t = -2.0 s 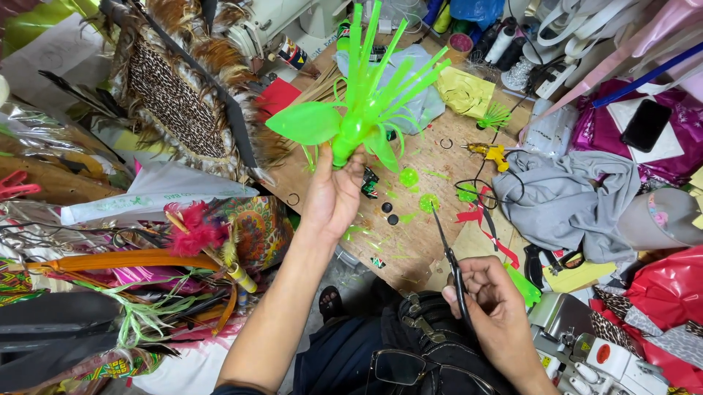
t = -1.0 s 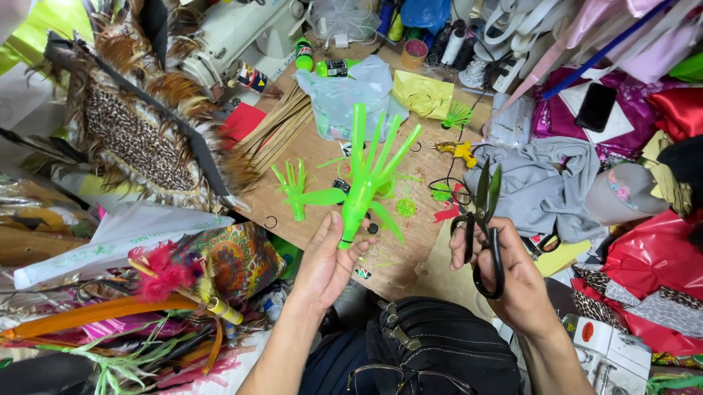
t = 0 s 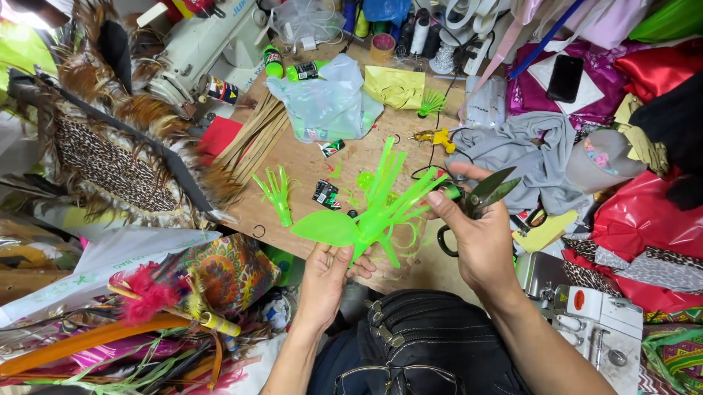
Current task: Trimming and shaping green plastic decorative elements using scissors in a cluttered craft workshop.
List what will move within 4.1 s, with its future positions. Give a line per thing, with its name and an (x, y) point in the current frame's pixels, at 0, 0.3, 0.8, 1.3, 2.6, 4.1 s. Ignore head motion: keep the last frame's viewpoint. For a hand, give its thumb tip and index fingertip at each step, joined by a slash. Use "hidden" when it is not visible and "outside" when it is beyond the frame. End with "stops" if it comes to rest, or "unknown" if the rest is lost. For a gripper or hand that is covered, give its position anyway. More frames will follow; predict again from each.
large green plastic bottle flower with leaves: (373, 219) (368, 219) (372, 220) (370, 210) (354, 205) (308, 146)
black-handled scissors: (470, 205) (474, 211) (461, 212) (426, 256) (448, 233) (410, 288)
left hand: (349, 247)/(355, 242) (344, 240)/(353, 238) (352, 245)/(354, 244) (358, 239)/(367, 230) (336, 232)/(342, 224) (254, 127)/(259, 88)
right hand: (432, 196)/(449, 167) (437, 194)/(439, 190) (424, 211)/(432, 182) (391, 247)/(388, 244) (449, 253)/(445, 228) (414, 310)/(411, 297)

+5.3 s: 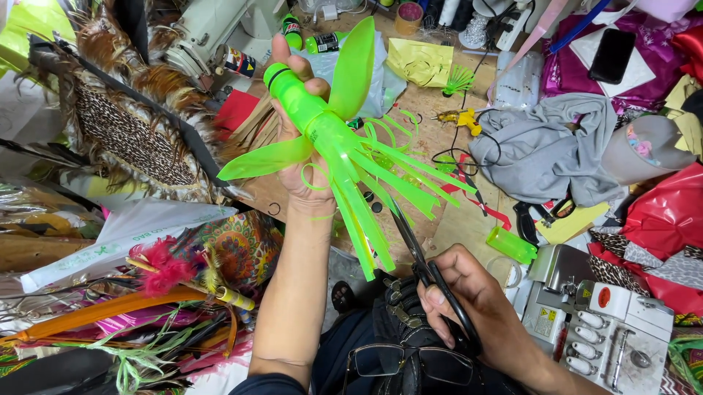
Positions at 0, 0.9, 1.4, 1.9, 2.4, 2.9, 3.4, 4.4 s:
large green plastic bottle flower with leaves: (333, 136) (346, 140) (346, 139) (357, 145) (356, 145) (352, 134) (351, 129) (362, 138)
black-handled scissors: (426, 272) (431, 276) (431, 279) (432, 278) (431, 274) (433, 286) stops
left hand: (275, 102)/(275, 45) (300, 110)/(306, 58) (297, 109)/(304, 56) (314, 113)/(324, 66) (314, 110)/(323, 65) (315, 111)/(326, 55) (313, 95)/(329, 51) (323, 107)/(341, 58)
right hand: (429, 292)/(434, 288) (433, 295)/(435, 287) (428, 296)/(440, 296) (432, 295)/(438, 291) (432, 293)/(444, 291) (451, 299)/(442, 299) (437, 301)/(443, 303) (434, 301)/(442, 300)

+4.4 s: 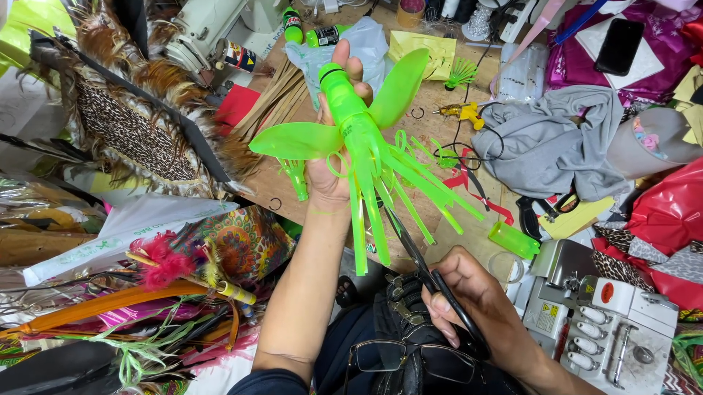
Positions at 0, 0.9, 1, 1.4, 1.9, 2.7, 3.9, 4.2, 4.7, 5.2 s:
large green plastic bottle flower with leaves: (360, 132) (371, 140) (369, 138) (352, 126) (351, 126) (362, 133) (367, 141) (368, 150) (367, 152) (375, 161)
left hand: (320, 100)/(339, 50) (334, 105)/(354, 59) (331, 106)/(350, 57) (315, 92)/(332, 51) (315, 97)/(330, 49) (323, 100)/(337, 48) (328, 106)/(345, 57) (332, 177)/(348, 66) (329, 121)/(347, 68) (334, 131)/(348, 82)
right hand: (432, 296)/(440, 295) (434, 295)/(440, 291) (434, 295)/(440, 293) (426, 300)/(432, 298) (436, 300)/(437, 289) (432, 296)/(440, 292) (429, 293)/(440, 292) (427, 294)/(427, 285) (427, 293)/(414, 268) (428, 291)/(437, 288)

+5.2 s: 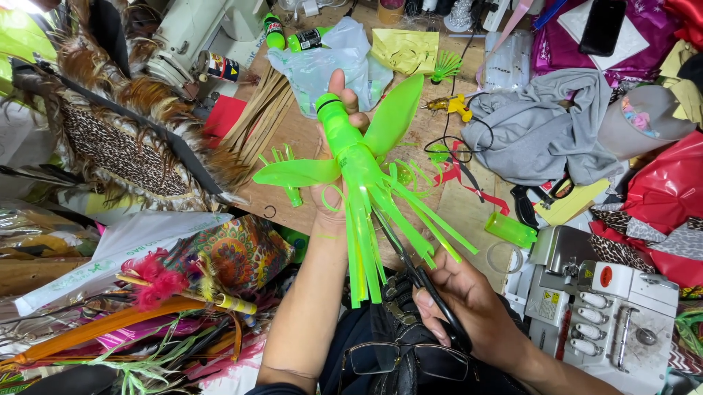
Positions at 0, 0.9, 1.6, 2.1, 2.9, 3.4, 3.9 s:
large green plastic bottle flower with leaves: (357, 163) (360, 163) (331, 137) (360, 143) (353, 160) (357, 162) (357, 165)
black-handled scissors: (418, 278) (421, 275) (424, 287) (440, 255) (430, 261) (424, 255) (422, 253)
left hand: (312, 137)/(324, 87) (322, 135)/(327, 96) (306, 133)/(308, 99) (303, 127)/(308, 125) (298, 132)/(292, 129) (305, 135)/(295, 130) (307, 139)/(295, 131)
right hand: (419, 291)/(428, 287) (420, 291)/(411, 249) (413, 315)/(414, 256) (431, 280)/(437, 243) (424, 289)/(430, 258) (418, 283)/(426, 256) (417, 284)/(426, 256)

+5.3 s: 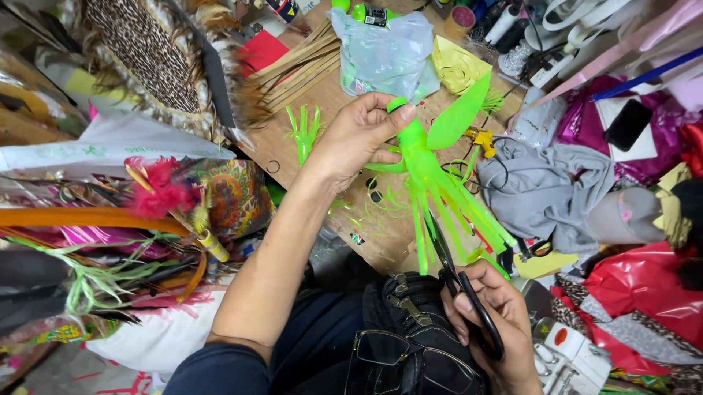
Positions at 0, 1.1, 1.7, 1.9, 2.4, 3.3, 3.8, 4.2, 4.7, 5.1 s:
large green plastic bottle flower with leaves: (421, 165) (434, 160) (436, 162) (437, 165) (441, 163) (390, 112) (381, 93) (382, 122) (389, 140) (393, 154)
black-handled scissors: (453, 279) (465, 280) (463, 278) (463, 280) (461, 274) (487, 250) (478, 246) (487, 248) (511, 251) (517, 241)
left hand: (412, 111)/(404, 112) (415, 110)/(407, 109) (416, 115)/(410, 118) (419, 120)/(409, 121) (415, 120)/(404, 120) (343, 102)/(342, 103) (356, 134)/(354, 137) (387, 153)/(375, 136) (380, 166)/(371, 129) (376, 170)/(370, 133)
right hand: (458, 299)/(455, 289) (462, 291)/(462, 276) (454, 288)/(462, 276) (453, 284)/(460, 271) (453, 282)/(467, 278) (481, 271)/(488, 255) (476, 281)/(481, 250) (475, 280)/(487, 256) (499, 283)/(482, 253) (500, 267)/(486, 244)

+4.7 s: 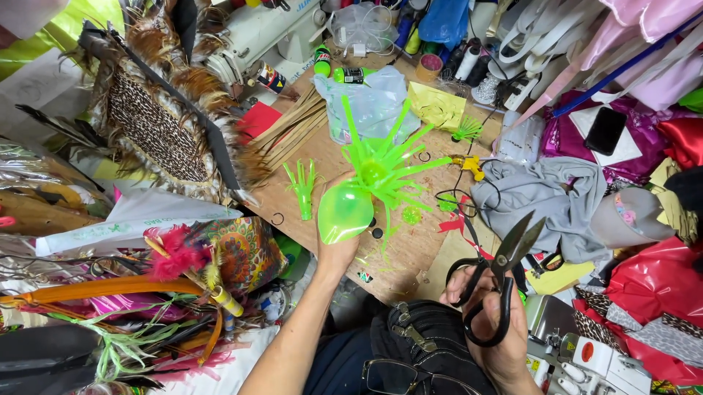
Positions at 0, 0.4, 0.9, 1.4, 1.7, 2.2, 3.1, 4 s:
large green plastic bottle flower with leaves: (371, 181) (376, 193) (322, 228) (303, 261) (289, 259) (312, 243) (331, 227) (340, 249)
black-handled scissors: (500, 267) (506, 257) (425, 286) (426, 264) stops
small green fringed plastic piece: (303, 190) (303, 190) (303, 190) (303, 190) (301, 182) (297, 177) (335, 215) (333, 259)
left hand: (367, 205)/(354, 174) (364, 210)/(352, 178) (335, 248)/(324, 238) (318, 277)/(321, 282) (299, 272)/(304, 276) (303, 263)/(299, 244) (318, 261)/(314, 230) (345, 287)/(325, 250)
right hand: (490, 299)/(470, 273) (490, 284)/(476, 264) (428, 296)/(438, 293) (348, 242)/(351, 239) (305, 198)/(316, 197) (324, 224)/(320, 176) (403, 226)/(387, 210) (403, 245)/(365, 253)

